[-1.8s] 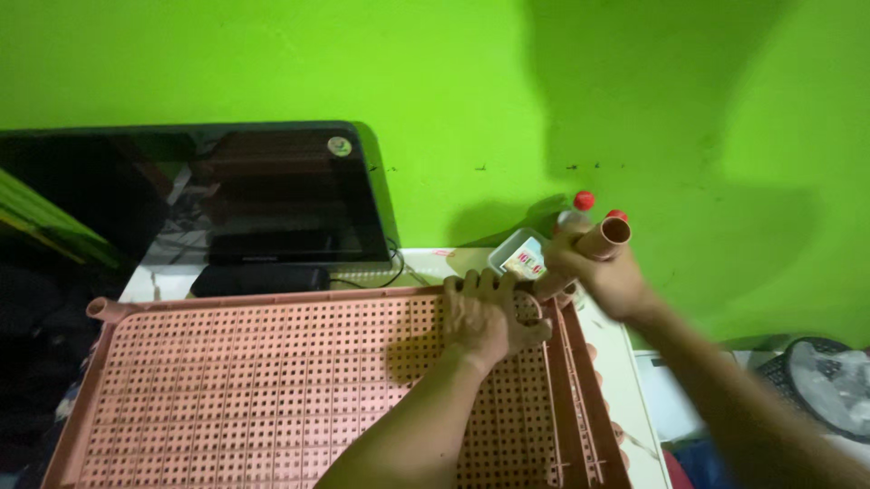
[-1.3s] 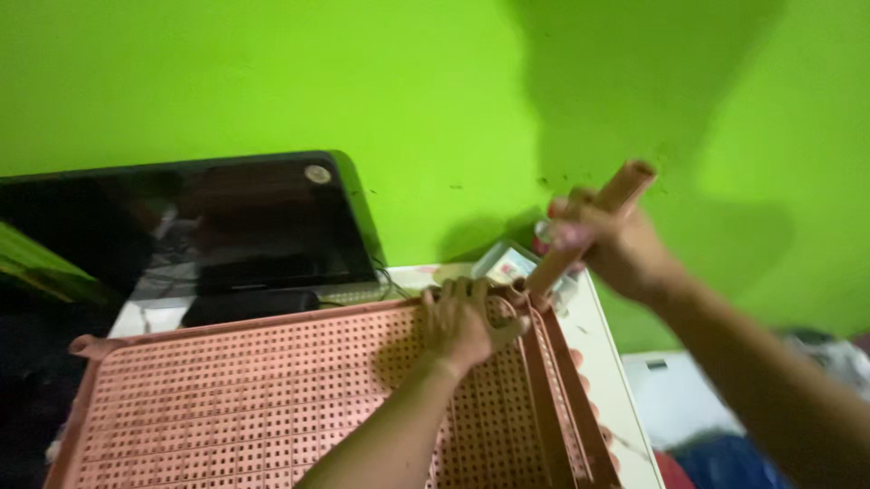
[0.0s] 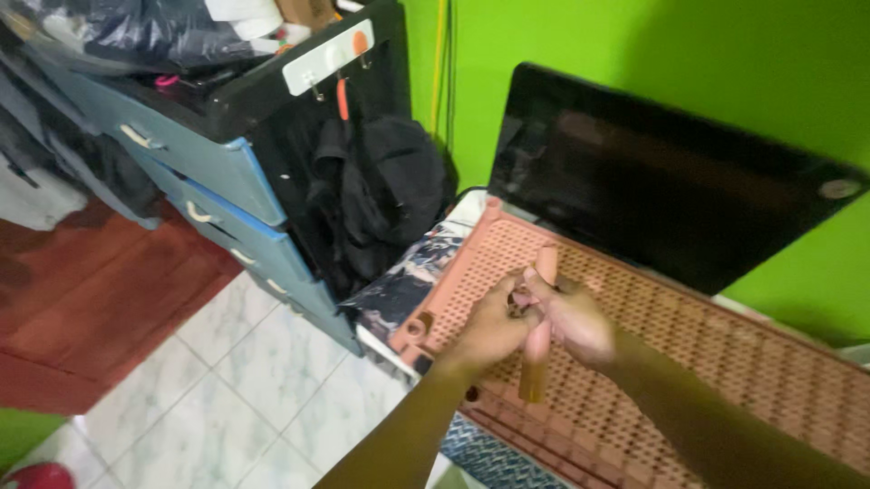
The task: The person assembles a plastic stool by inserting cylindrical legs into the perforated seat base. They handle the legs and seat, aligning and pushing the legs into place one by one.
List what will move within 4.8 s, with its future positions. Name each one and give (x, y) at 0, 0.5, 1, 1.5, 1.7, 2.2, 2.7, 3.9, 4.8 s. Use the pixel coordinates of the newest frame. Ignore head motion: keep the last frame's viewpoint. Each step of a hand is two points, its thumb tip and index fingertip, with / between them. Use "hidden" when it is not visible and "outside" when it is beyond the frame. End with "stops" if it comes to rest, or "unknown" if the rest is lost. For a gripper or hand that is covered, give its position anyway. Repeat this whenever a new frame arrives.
pink plastic tube leg: (540, 323) (387, 262) (393, 282) (393, 282) (394, 287) hidden hidden hidden hidden
left hand: (540, 308)/(535, 276) (404, 233)/(394, 227) (403, 266)/(403, 249) (397, 283)/(423, 257) (397, 286)/(420, 255) (447, 195)/(449, 182) (738, 392)/(751, 376) outside outside
right hand: (531, 273)/(519, 291) (434, 246)/(430, 250) (390, 248)/(401, 243) (404, 269)/(409, 262) (405, 267)/(408, 262) (507, 290)/(512, 284) outside outside outside

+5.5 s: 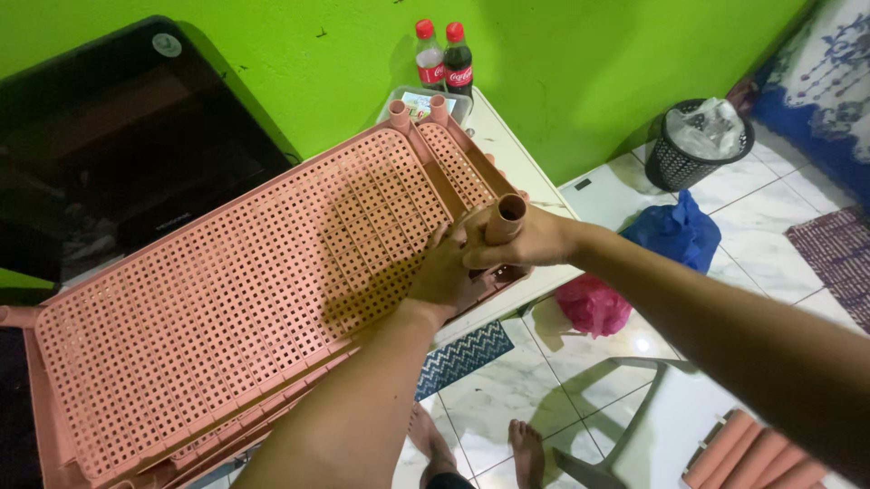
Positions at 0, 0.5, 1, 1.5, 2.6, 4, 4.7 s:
left hand: (494, 279)/(499, 226) (496, 266)/(485, 219) (484, 276)/(492, 238) (494, 281)/(495, 230) (492, 278)/(497, 247) (493, 277)/(492, 243) (494, 275)/(497, 231)
right hand: (474, 263)/(476, 255) (461, 223)/(486, 214) (462, 222)/(467, 232) (461, 248)/(470, 242) (481, 261)/(504, 246) (461, 243)/(487, 243) (470, 231)/(496, 192)

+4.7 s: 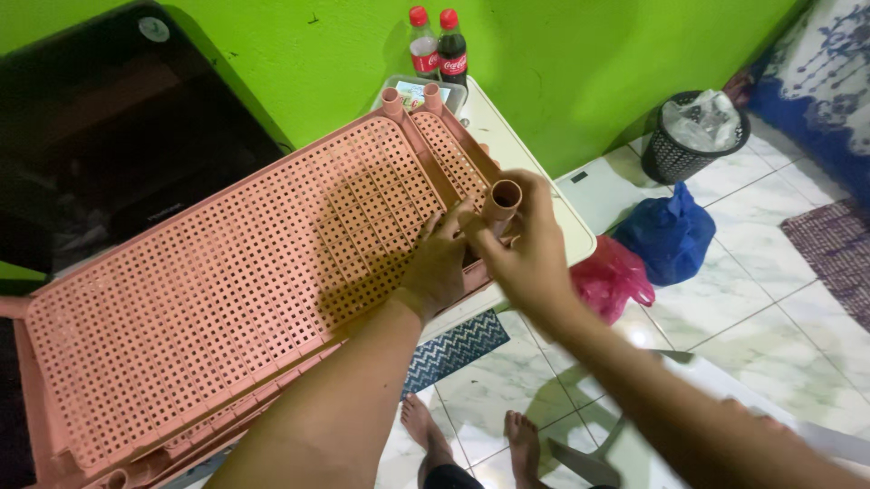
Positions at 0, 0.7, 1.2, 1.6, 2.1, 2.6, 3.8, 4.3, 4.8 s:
right hand: (466, 222)/(493, 182) (468, 182)/(475, 208) (470, 258)/(494, 241) (469, 230)/(493, 203) (448, 211)/(469, 222) (458, 225)/(477, 203) (454, 196)/(471, 208) (453, 236)/(469, 233) (457, 201)/(474, 220)

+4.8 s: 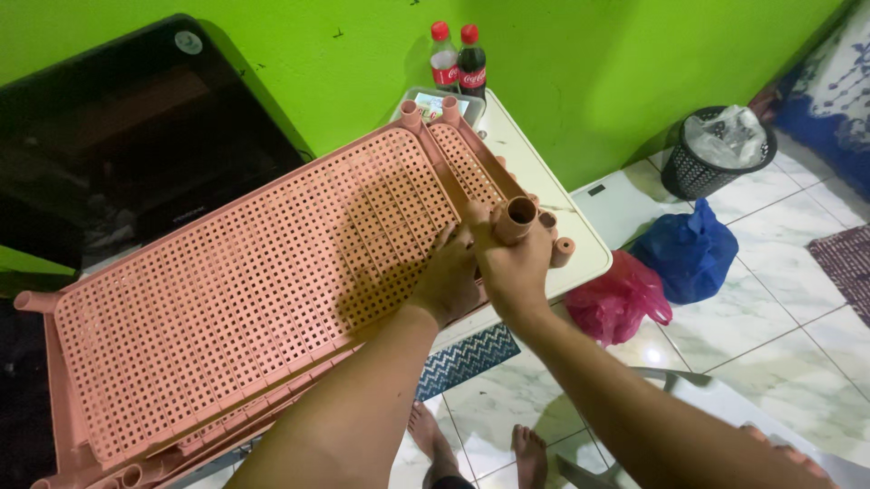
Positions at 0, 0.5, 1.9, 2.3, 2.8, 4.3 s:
left hand: (500, 273)/(510, 233) (498, 284)/(496, 225) (501, 263)/(506, 232) (497, 272)/(504, 233) (496, 281)/(494, 218) (497, 273)/(502, 226)
right hand: (471, 209)/(488, 229) (468, 248)/(480, 245) (462, 241)/(501, 213) (474, 195)/(479, 214) (467, 243)/(480, 243) (472, 238)/(482, 224)

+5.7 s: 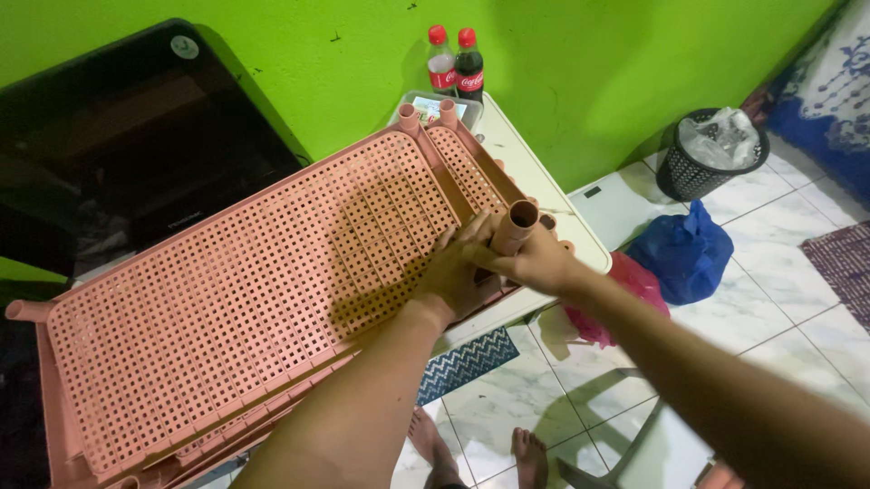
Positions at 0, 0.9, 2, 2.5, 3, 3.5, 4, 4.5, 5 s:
left hand: (503, 277)/(501, 219) (500, 277)/(509, 233) (500, 272)/(507, 231) (503, 286)/(499, 226) (507, 278)/(500, 225) (499, 268)/(502, 226) (502, 273)/(497, 233) (501, 268)/(502, 242) (499, 267)/(504, 233)
right hand: (470, 257)/(477, 252) (475, 228)/(482, 237) (466, 233)/(496, 224) (470, 234)/(480, 244) (466, 249)/(477, 225) (470, 211)/(498, 206) (464, 248)/(476, 249) (470, 245)/(493, 222) (478, 213)/(484, 220)

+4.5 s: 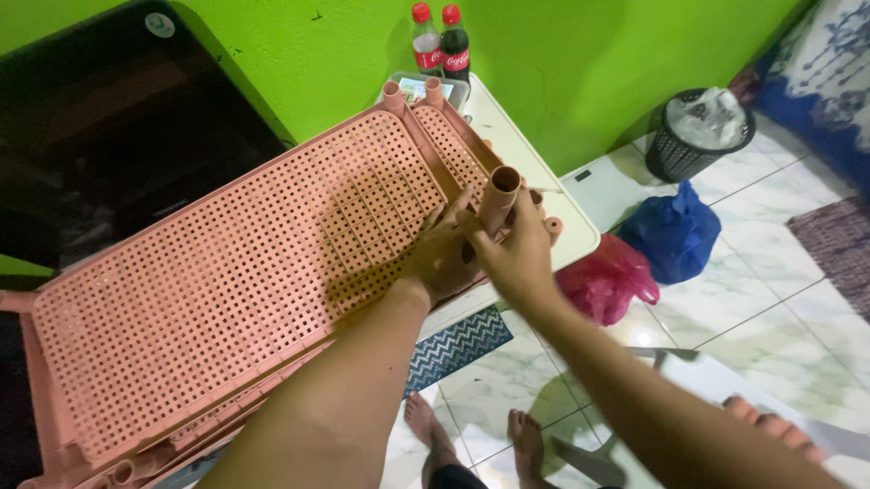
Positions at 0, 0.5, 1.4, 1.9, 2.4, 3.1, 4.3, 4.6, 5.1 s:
pink plastic tube leg: (492, 211) (497, 208) (495, 212) (497, 212) (495, 217) (490, 208) (490, 210) (492, 213) (265, 370)
left hand: (492, 246)/(493, 220) (490, 245)/(495, 212) (491, 240)/(499, 206) (496, 249)/(490, 204) (495, 252)/(508, 213) (493, 251)/(494, 223) (489, 249)/(492, 214) (430, 247)/(422, 213) (181, 373)/(218, 338)
right hand: (461, 221)/(484, 197) (469, 189)/(475, 197) (466, 200)/(482, 195) (456, 227)/(472, 224) (463, 225)/(474, 218) (474, 242)/(482, 231) (447, 218)/(463, 222) (458, 223)/(463, 229) (225, 357)/(245, 338)

